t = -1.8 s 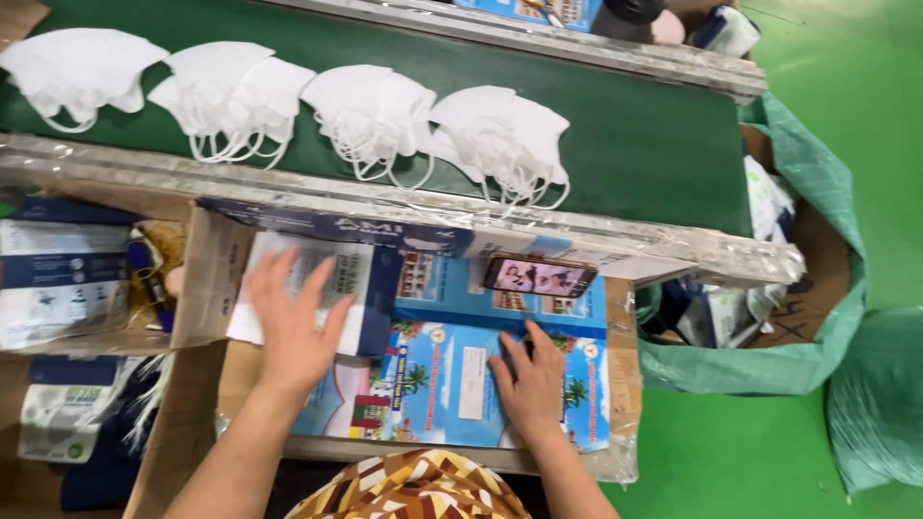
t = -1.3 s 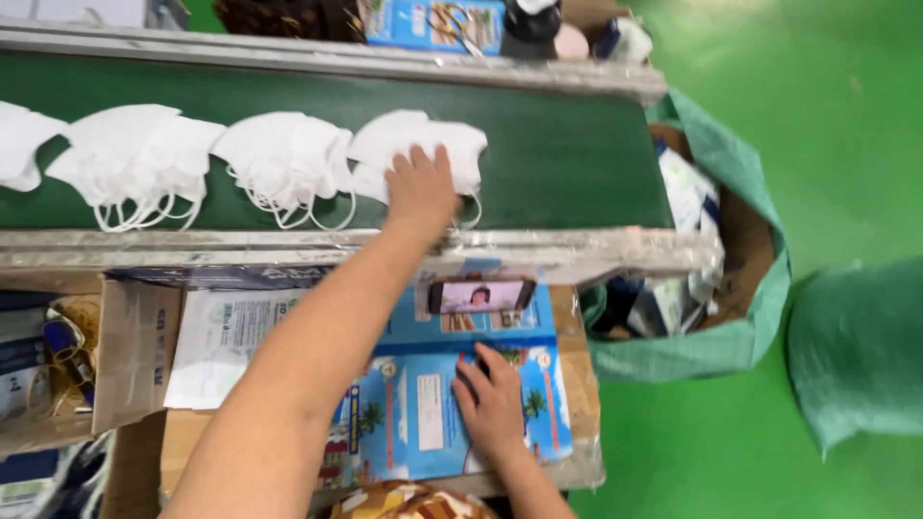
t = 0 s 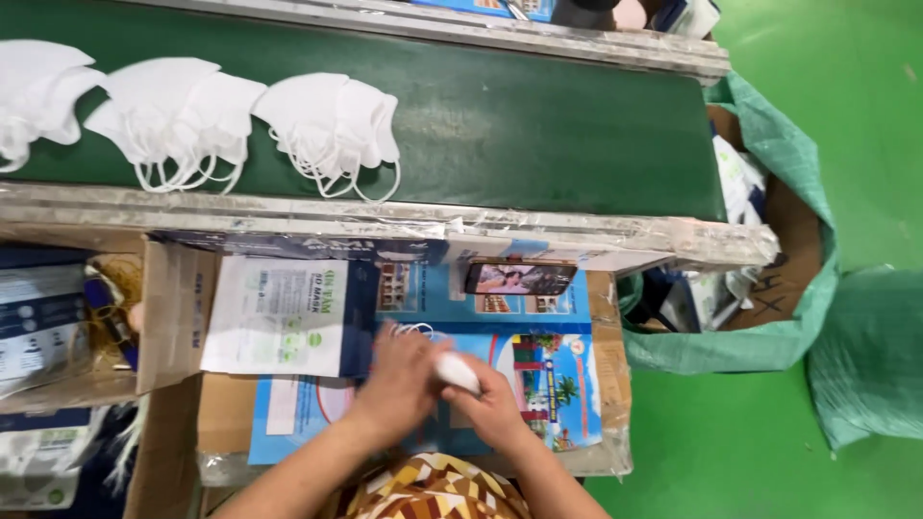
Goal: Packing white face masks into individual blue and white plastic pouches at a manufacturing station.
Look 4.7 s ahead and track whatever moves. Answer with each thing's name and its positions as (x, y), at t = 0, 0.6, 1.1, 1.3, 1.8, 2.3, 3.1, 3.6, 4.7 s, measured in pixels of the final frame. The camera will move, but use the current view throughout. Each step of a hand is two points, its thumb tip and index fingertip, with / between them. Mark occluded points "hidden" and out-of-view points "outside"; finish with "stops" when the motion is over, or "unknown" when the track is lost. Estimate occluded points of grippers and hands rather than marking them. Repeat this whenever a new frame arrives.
stack of white face masks: (454, 371) (517, 328) (460, 352) (458, 358) (450, 339) (442, 352) hidden hidden hidden
stack of white face masks: (329, 123) (329, 123) (329, 123) (329, 123) (329, 123) (329, 123) (329, 123) (505, 108) (451, 359)
blue and white plastic pouch: (288, 317) (288, 317) (300, 297) (306, 289) (394, 338) (421, 391) (439, 392) (725, 163) hidden
left hand: (434, 383)/(445, 336) (357, 317)/(345, 295) (353, 289)/(340, 281) (354, 291)/(345, 294) (428, 360)/(420, 360) (417, 337)/(417, 339) (432, 347)/(432, 334) (531, 165)/(498, 102) (427, 381)/(449, 312)
right hand: (446, 386)/(446, 356) (506, 350)/(509, 322) (481, 378)/(466, 339) (470, 378)/(457, 346) (439, 365)/(438, 350) (446, 385)/(435, 374) (482, 372)/(482, 367) (481, 362)/(488, 345) (433, 384)/(440, 337)

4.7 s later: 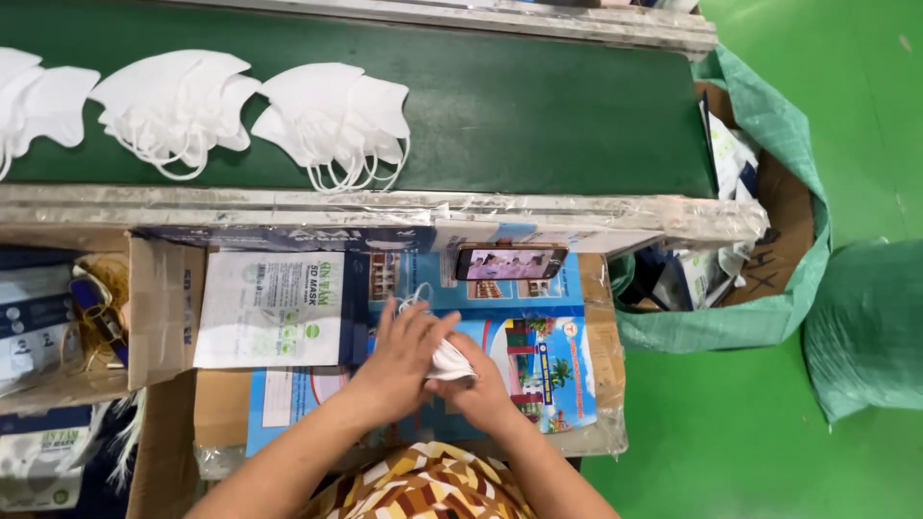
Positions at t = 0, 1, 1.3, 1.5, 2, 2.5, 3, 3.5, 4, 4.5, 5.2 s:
stack of white face masks: (447, 358) (561, 439) (502, 337) (471, 346) (421, 372) (459, 368) hidden hidden hidden hidden hidden
stack of white face masks: (333, 115) (333, 115) (333, 115) (333, 115) (333, 115) (333, 115) (333, 115) (333, 115) (333, 115) (487, 124) (450, 335)
blue and white plastic pouch: (281, 308) (281, 308) (290, 311) (289, 311) (398, 307) (423, 386) (422, 380) (435, 402) (455, 385) (674, 177) (674, 177)
left hand: (427, 384)/(448, 315) (358, 319)/(349, 289) (365, 330)/(356, 321) (362, 324)/(356, 316) (398, 339)/(394, 334) (436, 346)/(433, 326) (437, 342)/(436, 343) (453, 362)/(452, 355) (452, 330)/(450, 319) (520, 166)/(499, 110) (397, 358)/(386, 295)
right hand: (432, 387)/(440, 341) (506, 395)/(485, 376) (501, 357)/(502, 327) (487, 374)/(476, 336) (441, 380)/(441, 344) (440, 399)/(430, 379) (448, 400)/(448, 393) (462, 384)/(458, 359) (495, 367)/(494, 364) (491, 361)/(495, 343) (473, 358)/(477, 333)

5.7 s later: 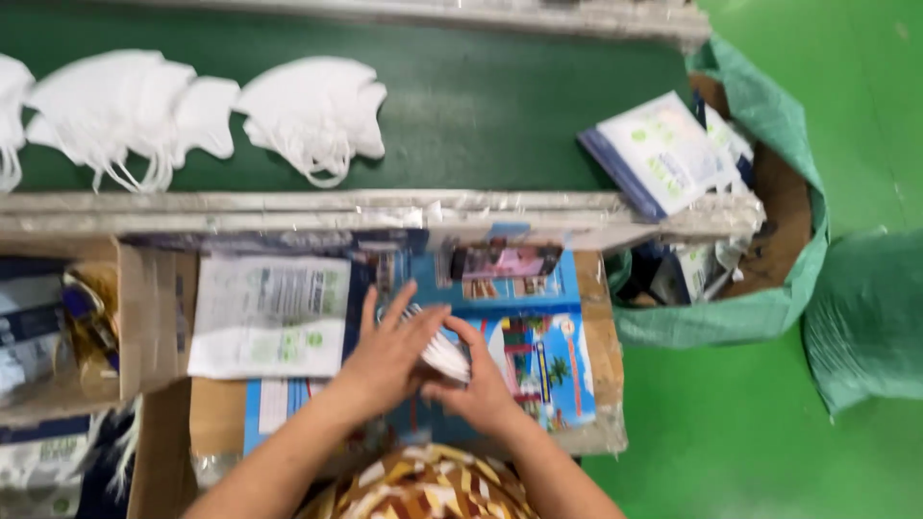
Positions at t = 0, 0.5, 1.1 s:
stack of white face masks: (444, 353) (467, 368) (442, 344)
left hand: (431, 373)/(440, 304) (382, 338)/(382, 298) (359, 320)/(349, 311)
right hand: (428, 379)/(445, 322) (476, 379)/(464, 352) (468, 365)/(452, 338)

